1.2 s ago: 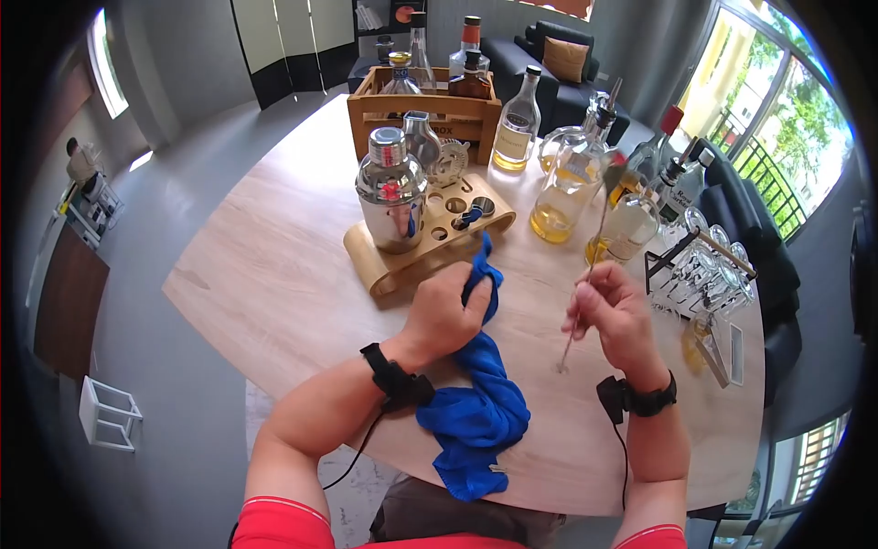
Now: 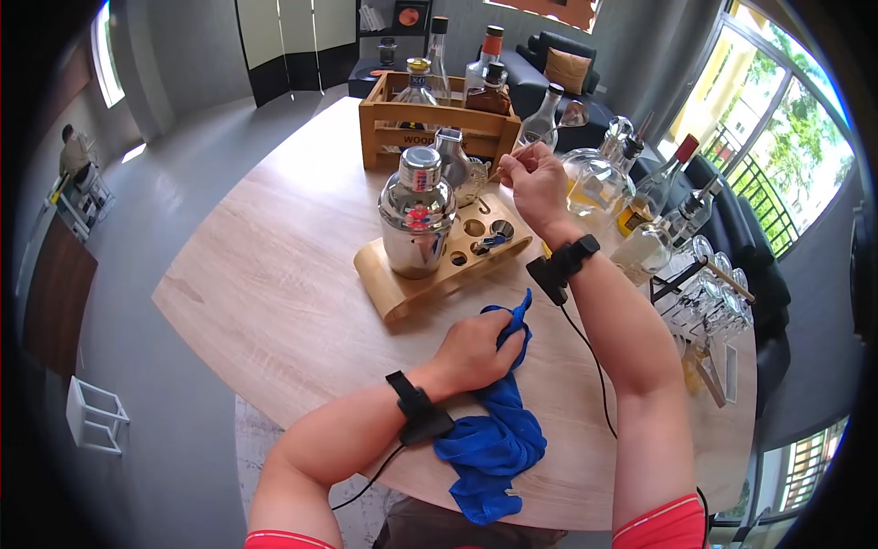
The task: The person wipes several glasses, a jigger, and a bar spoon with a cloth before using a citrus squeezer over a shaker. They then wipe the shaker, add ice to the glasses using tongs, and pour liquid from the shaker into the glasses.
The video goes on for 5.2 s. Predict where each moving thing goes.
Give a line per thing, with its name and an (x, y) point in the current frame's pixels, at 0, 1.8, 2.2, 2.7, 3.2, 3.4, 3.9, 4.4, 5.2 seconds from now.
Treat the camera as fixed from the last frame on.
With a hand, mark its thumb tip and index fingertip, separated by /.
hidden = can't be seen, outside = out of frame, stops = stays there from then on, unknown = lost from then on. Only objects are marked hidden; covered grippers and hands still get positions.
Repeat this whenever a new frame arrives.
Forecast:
blue cloth: (499, 419) hidden (497, 421) (500, 422) (501, 414) (512, 418) stops
long metal bar spoon: (523, 154) (494, 159) (494, 151) stops
black and steel corkscrew opener: (491, 243) (491, 243) (491, 243) (492, 232) (556, 309) (542, 344) (539, 367) (539, 357) (537, 351)
right hand: (505, 155)/(508, 161) (485, 190)/(492, 184) (496, 195)/(501, 189) (492, 235)/(498, 227) (562, 291)/(545, 292) (551, 328)/(533, 326) (539, 345)/(525, 354) (534, 355)/(524, 339) (530, 360)/(528, 331)

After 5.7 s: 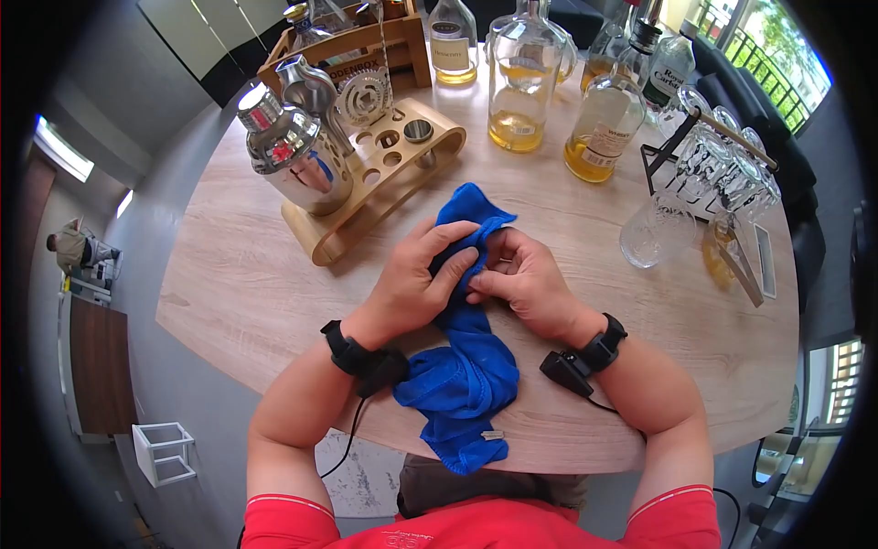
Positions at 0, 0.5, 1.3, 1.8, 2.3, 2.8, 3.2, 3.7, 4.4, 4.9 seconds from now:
blue cloth: (468, 347) (463, 350) (467, 351) (465, 350) (461, 356) stops
black and steel corkscrew opener: (491, 247) (497, 233) (468, 235) (489, 233) (507, 231) (516, 216) (502, 201) (375, 146) (374, 161) (376, 164)
left hand: (468, 254)/(471, 226) (453, 250)/(451, 225) (484, 274)/(470, 226) (463, 251)/(456, 235) (458, 249)/(453, 230) (468, 268)/(467, 235) (458, 259)/(454, 229) (456, 260)/(455, 232) (459, 263)/(456, 235) (461, 259)/(461, 238)
right hand: (473, 277)/(471, 253) (499, 239)/(500, 218) (486, 253)/(463, 249) (480, 258)/(467, 254) (504, 230)/(506, 210) (514, 214)/(504, 200) (494, 195)/(491, 179) (364, 150)/(377, 132) (360, 158)/(374, 127) (323, 126)/(329, 113)

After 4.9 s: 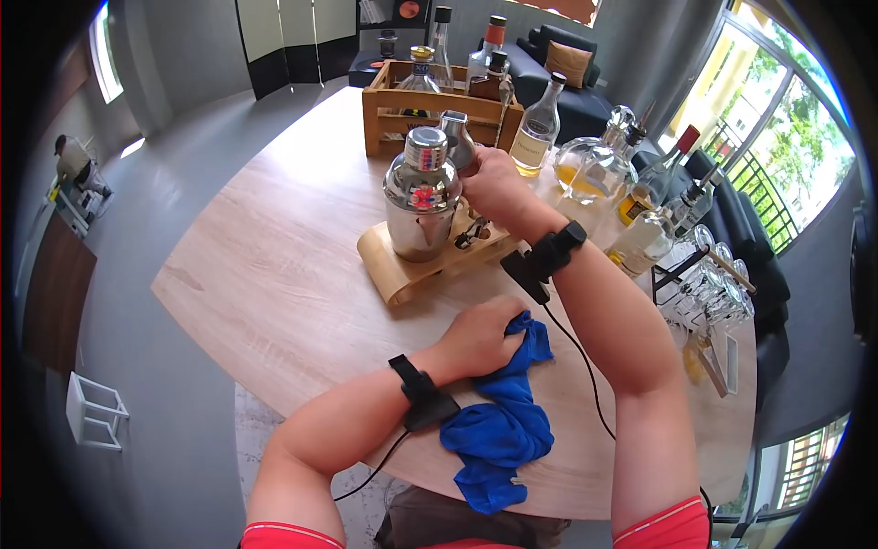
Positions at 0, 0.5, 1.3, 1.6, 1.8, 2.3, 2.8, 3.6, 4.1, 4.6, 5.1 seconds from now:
blue cloth: (503, 414) (505, 415) (505, 406) (519, 401) (521, 403) (511, 408) (528, 400) (513, 406) (514, 399) (524, 407) (532, 397)
metal citrus squeezer: (458, 144) (460, 145) (562, 285) (557, 328) (555, 337) (553, 336) (561, 324) (550, 355) (557, 333) stops
left hand: (520, 331)/(523, 314) (522, 333)/(521, 320) (527, 313)/(504, 305) (527, 311)/(533, 281) (523, 325)/(532, 276) (506, 321)/(515, 268) (520, 305)/(503, 298) (518, 311)/(508, 304) (512, 287)/(489, 276) (547, 332)/(531, 299) (523, 297)/(525, 283)
right hand: (440, 181)/(442, 170) (441, 179)/(439, 163) (563, 287)/(562, 279) (551, 332)/(548, 321) (541, 353)/(538, 339) (540, 350)/(538, 335) (561, 329)/(552, 321) (528, 377)/(532, 330) (538, 362)/(543, 317) (534, 359)/(531, 329) (541, 351)/(533, 334)

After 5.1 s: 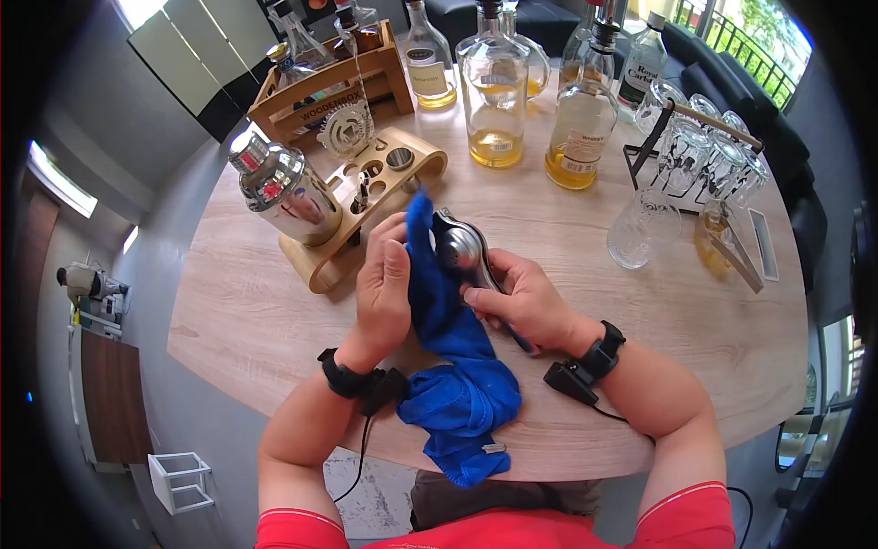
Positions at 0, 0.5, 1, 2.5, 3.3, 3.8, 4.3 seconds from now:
blue cloth: (462, 354) (459, 364) (455, 359) (460, 358) (472, 385) (462, 392) (455, 388)
metal citrus squeezer: (472, 268) (482, 289) (472, 279) (474, 262) (488, 220) (526, 190) (400, 104)
left hand: (407, 243)/(417, 225) (433, 256)/(424, 253) (410, 241)/(397, 236) (405, 238)/(443, 245) (499, 323)/(496, 297) (483, 317)/(492, 314) (477, 300)/(470, 303)
right hand: (466, 296)/(457, 277) (469, 311)/(458, 296) (471, 301)/(459, 285) (489, 259)/(464, 268) (488, 238)/(484, 219) (525, 210)/(521, 186) (405, 112)/(413, 90)

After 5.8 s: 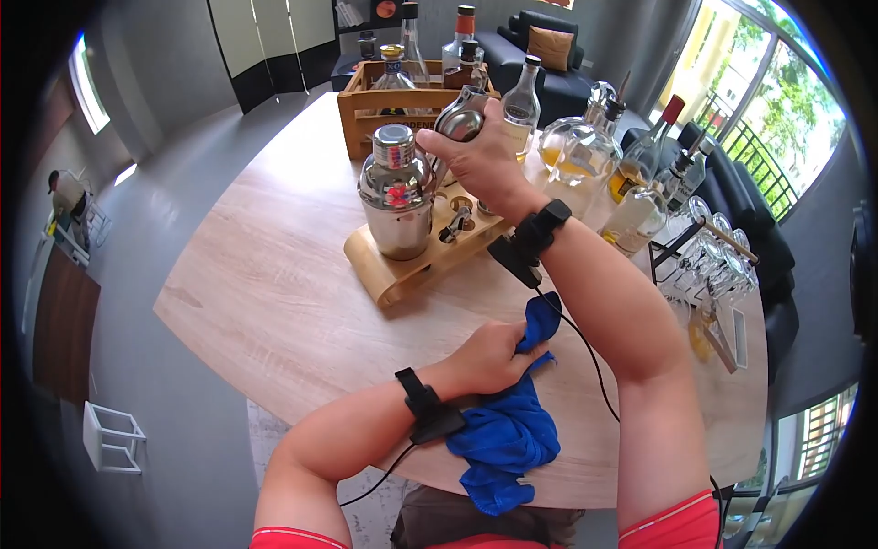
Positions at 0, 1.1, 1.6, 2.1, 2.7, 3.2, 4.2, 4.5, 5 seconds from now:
blue cloth: (510, 414) (512, 416) (510, 416) (507, 434) (522, 420) (563, 392) (601, 408) (589, 411) (587, 423)
metal citrus squeezer: (457, 130) (433, 138) (431, 150) stops
steel cocktail shaker: (398, 195) (398, 195) (398, 195) (396, 193) (604, 220) (643, 283) (684, 271) (693, 273) (685, 283)
left hand: (544, 345)/(533, 348) (545, 351)/(534, 348) (543, 347)/(536, 346) (542, 351)/(545, 318) (551, 337)/(520, 290) (556, 288)/(553, 272) (650, 332)/(640, 307) (642, 368)/(638, 325) (626, 399)/(634, 355)
right hand: (423, 138)/(459, 110) (425, 140)/(417, 121) (446, 154)/(450, 116) (381, 231)/(420, 149) (602, 240)/(635, 160) (665, 288)/(669, 236) (708, 277)/(702, 244) (723, 277)/(715, 243) (734, 279)/(697, 249)

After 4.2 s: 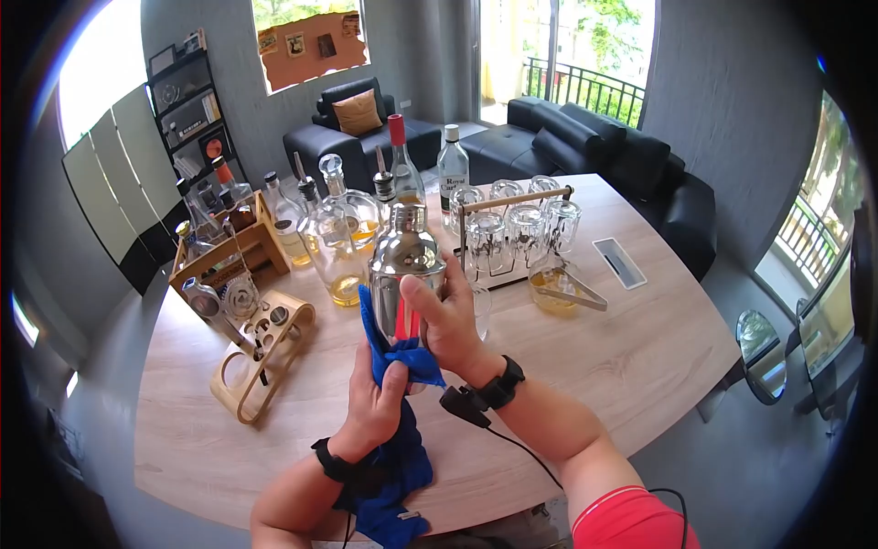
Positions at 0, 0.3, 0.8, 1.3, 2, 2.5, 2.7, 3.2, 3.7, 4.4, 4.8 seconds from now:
blue cloth: (391, 439) (398, 443) (398, 454) (361, 428) (358, 433) (356, 432) (360, 435) (353, 437) (382, 350) (388, 445) (350, 450)
steel cocktail shaker: (407, 284) (415, 280) (420, 292) (412, 294) (371, 333) (370, 328) (373, 340) (362, 339) (395, 298) (398, 304) (392, 311)
left hand: (391, 359)/(395, 337) (432, 385)/(413, 349) (429, 419)/(421, 377) (369, 358)/(345, 321) (308, 324)/(344, 327) (307, 333)/(330, 300) (310, 335)/(334, 311) (301, 327)/(333, 313) (396, 375)/(356, 321) (352, 355)/(393, 355) (311, 361)/(327, 369)
right hand: (403, 283)/(411, 248) (419, 271)/(424, 237) (458, 255)/(406, 257) (419, 278)/(414, 245) (366, 328)/(362, 288) (381, 311)/(375, 282) (366, 335)/(364, 289) (364, 331)/(367, 284) (387, 299)/(399, 262) (387, 326)/(420, 259) (367, 332)/(408, 263)

